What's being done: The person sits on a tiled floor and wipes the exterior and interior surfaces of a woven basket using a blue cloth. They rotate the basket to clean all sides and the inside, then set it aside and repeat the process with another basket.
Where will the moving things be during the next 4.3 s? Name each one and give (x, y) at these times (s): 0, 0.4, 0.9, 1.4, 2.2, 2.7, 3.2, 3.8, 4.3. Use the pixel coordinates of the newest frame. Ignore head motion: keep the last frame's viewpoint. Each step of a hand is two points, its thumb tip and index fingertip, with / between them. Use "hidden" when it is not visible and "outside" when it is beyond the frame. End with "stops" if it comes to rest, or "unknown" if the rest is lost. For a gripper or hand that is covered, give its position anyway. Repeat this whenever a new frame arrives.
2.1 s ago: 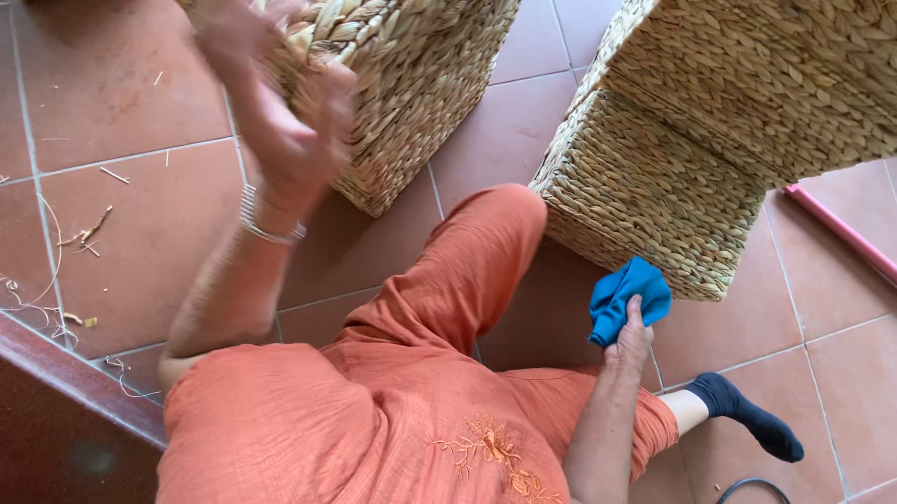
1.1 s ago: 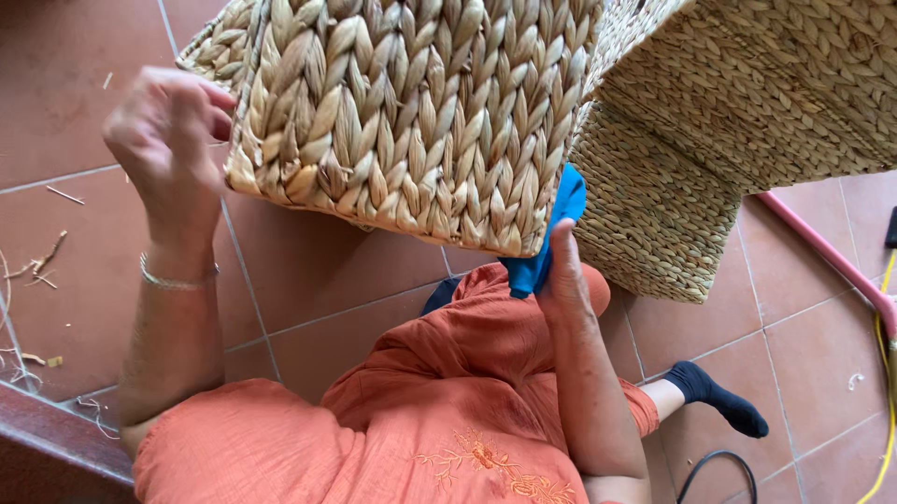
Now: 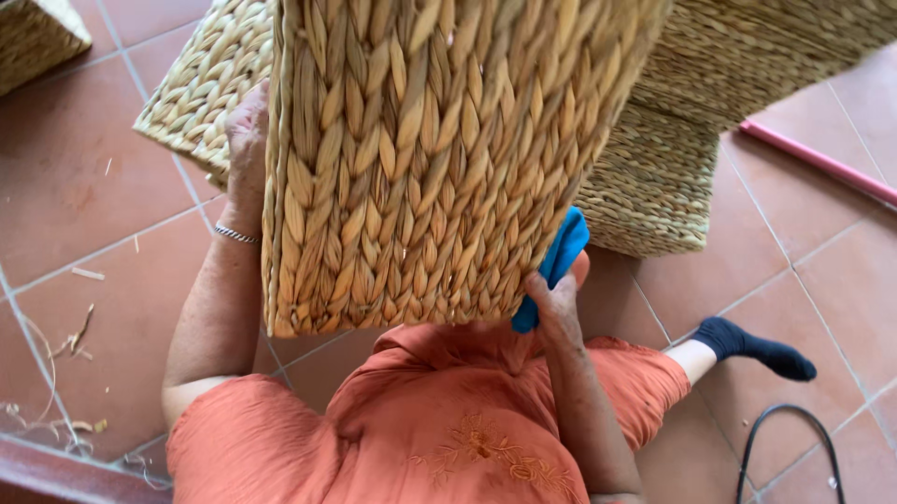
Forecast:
small woven basket with cut-out handles: (442, 161) (593, 290) (620, 333) (611, 336) (626, 341) (568, 328) (600, 344) (612, 350) (615, 349)
blue cloth: (558, 262) (568, 416) (501, 427) (496, 397) (601, 471) (686, 399) (710, 369) (693, 338) (527, 348)
left hand: (265, 86)/(297, 90) (613, 149)/(605, 134) (706, 328)/(709, 287) (726, 310)/(697, 286) (622, 269)/(598, 275) (481, 239)/(496, 234) (526, 275)/(525, 264) (521, 289)/(524, 285) (516, 283)/(517, 283)
right hand: (529, 276)/(533, 241) (557, 412)/(557, 376) (528, 404)/(508, 383) (525, 382)/(499, 366) (601, 495)/(598, 457) (679, 397)/(682, 396) (692, 368)/(723, 372) (689, 341)/(692, 351) (534, 372)/(541, 358)

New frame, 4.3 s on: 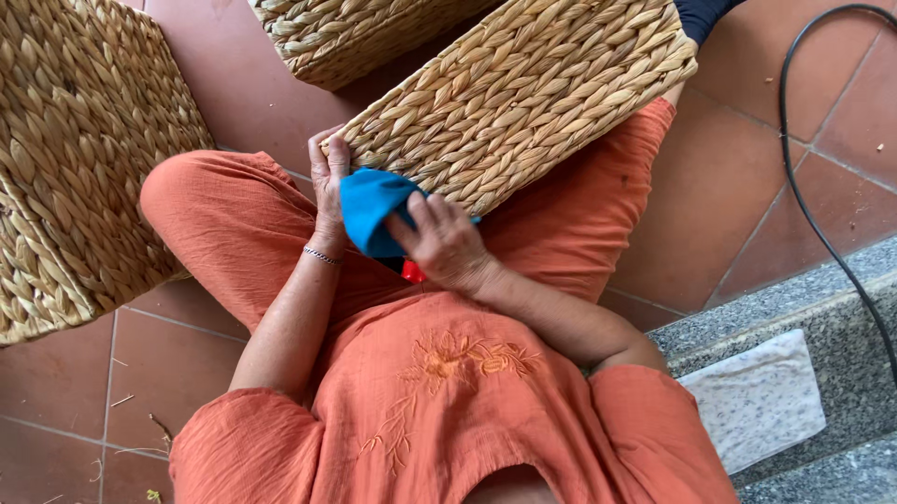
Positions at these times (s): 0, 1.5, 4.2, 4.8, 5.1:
small woven basket with cut-out handles: (512, 105) (493, 100) (416, 153) (402, 134) (436, 133)
blue cloth: (378, 210) (387, 224) hidden (492, 109) (569, 126)
left hand: (334, 136)/(345, 130) (326, 132)/(335, 131) (300, 110)/(301, 146) (314, 92)/(313, 107) outside/(407, 29)

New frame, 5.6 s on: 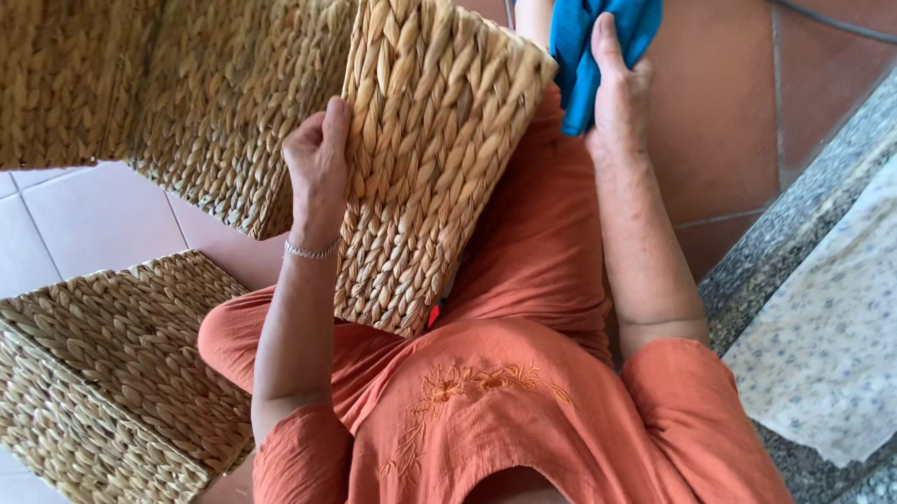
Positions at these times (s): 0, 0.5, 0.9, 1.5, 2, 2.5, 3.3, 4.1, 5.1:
small woven basket with cut-out handles: (428, 154) (446, 99) (438, 118) (424, 98) (418, 120) (390, 89) (423, 127) (397, 123) (405, 133)
blue cloth: (600, 49) (493, 203) (381, 304) (370, 210) outside (348, 246) (330, 63) outside outside
left hand: (335, 106)/(345, 151) (340, 186)/(333, 171) (308, 213)/(337, 214) (293, 197)/(326, 229) (295, 191)/(325, 219) (254, 184)/(283, 217) (297, 199)/(331, 218) (281, 190)/(315, 217) (282, 190)/(317, 215)
right hand: (604, 22)/(587, 27) (476, 256)/(485, 238) (424, 313)/(410, 282) (395, 216)/(398, 202) outside (377, 242)/(374, 218) (355, 102)/(370, 67) (420, 3)/outside outside

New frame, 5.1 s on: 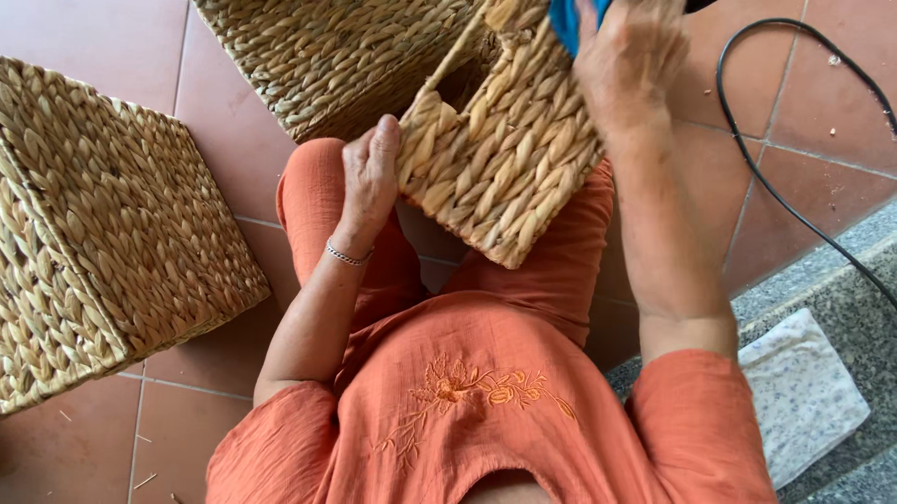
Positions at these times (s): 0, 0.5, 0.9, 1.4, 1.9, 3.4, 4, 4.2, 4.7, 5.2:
small woven basket with cut-out handles: (512, 133) (521, 125) (509, 130) (503, 137) (510, 138) (517, 98) (516, 97) (513, 75) (487, 88) (479, 161)
blue cloth: (575, 20) (537, 81) (624, 19) (608, 40) (601, 58) (548, 50) outside (508, 86) outside (604, 53)
left hand: (385, 120)/(389, 159) (392, 119)/(399, 151) (404, 133)/(421, 122) (444, 121)/(440, 81) (420, 136)/(424, 131) (439, 73)/(446, 86) (452, 73)/(458, 75) (447, 48)/(452, 57) (421, 78)/(431, 88) (362, 177)/(378, 186)
right hand: outside (524, 113)/(556, 103) (600, 50)/(644, 11) (590, 34)/outside (572, 77)/(613, 48) (522, 105)/(560, 81) outside (500, 139)/(525, 95) outside (586, 75)/(583, 66)

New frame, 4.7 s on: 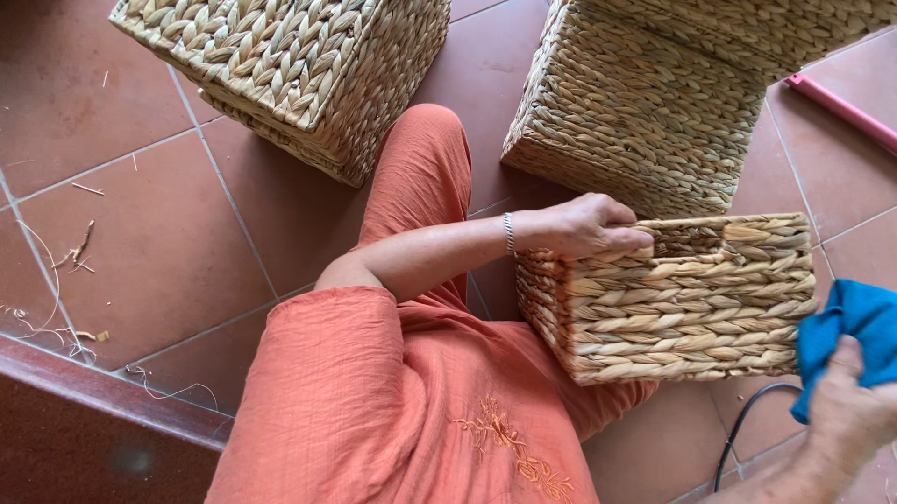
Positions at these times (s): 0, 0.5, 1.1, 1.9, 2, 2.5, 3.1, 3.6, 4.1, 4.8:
small woven basket with cut-out handles: (673, 294) (593, 312) (485, 273) (589, 298) (582, 294) (597, 296) (597, 298) (602, 297) (589, 292) (598, 298)
blue cloth: (848, 340) (724, 342) (633, 324) (732, 346) (719, 334) (512, 260) (677, 277) (515, 266) (713, 326) (715, 352)
left hand: (647, 243)/(631, 247) (537, 243)/(531, 255) (401, 168)/(408, 168) (484, 172)/(503, 197) (481, 181)/(500, 201) (515, 195)/(489, 214) (522, 207)/(496, 226) (518, 202)/(489, 218) (525, 203)/(504, 220) (541, 217)/(540, 212)
right hand: (846, 342)/(859, 351) (701, 340)/(700, 330) (645, 317)/(638, 312) (751, 327)/(760, 346) (733, 321)/(755, 338) (522, 276)/(537, 273) (655, 283)/(674, 292) (515, 284)/(525, 266) (681, 314)/(717, 313) (691, 350)/(728, 353)

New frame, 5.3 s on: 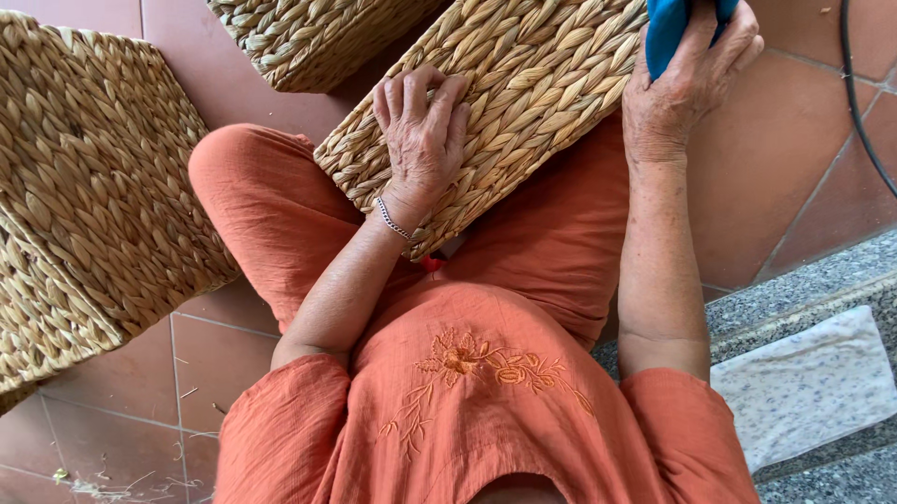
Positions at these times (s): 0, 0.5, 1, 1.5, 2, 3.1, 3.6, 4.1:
small woven basket with cut-out handles: (498, 105) (495, 103) (498, 109) (499, 107) (506, 113) (498, 106) (515, 95) (509, 91)
blue cloth: (680, 28) (679, 30) (679, 29) (670, 36) (660, 44) hidden (356, 231) outside
left hand: (467, 102)/(463, 74) (464, 103)/(459, 84) (454, 70)/(438, 24) (473, 51)/(460, 18) (503, 33)/outside (368, 91)/(355, 129) (326, 82)/(355, 100) (350, 73)/(350, 120)
right hand: (656, 36)/outside (649, 34)/outside (648, 42)/outside (647, 38)/(699, 1) (633, 43)/(694, 11) unknown

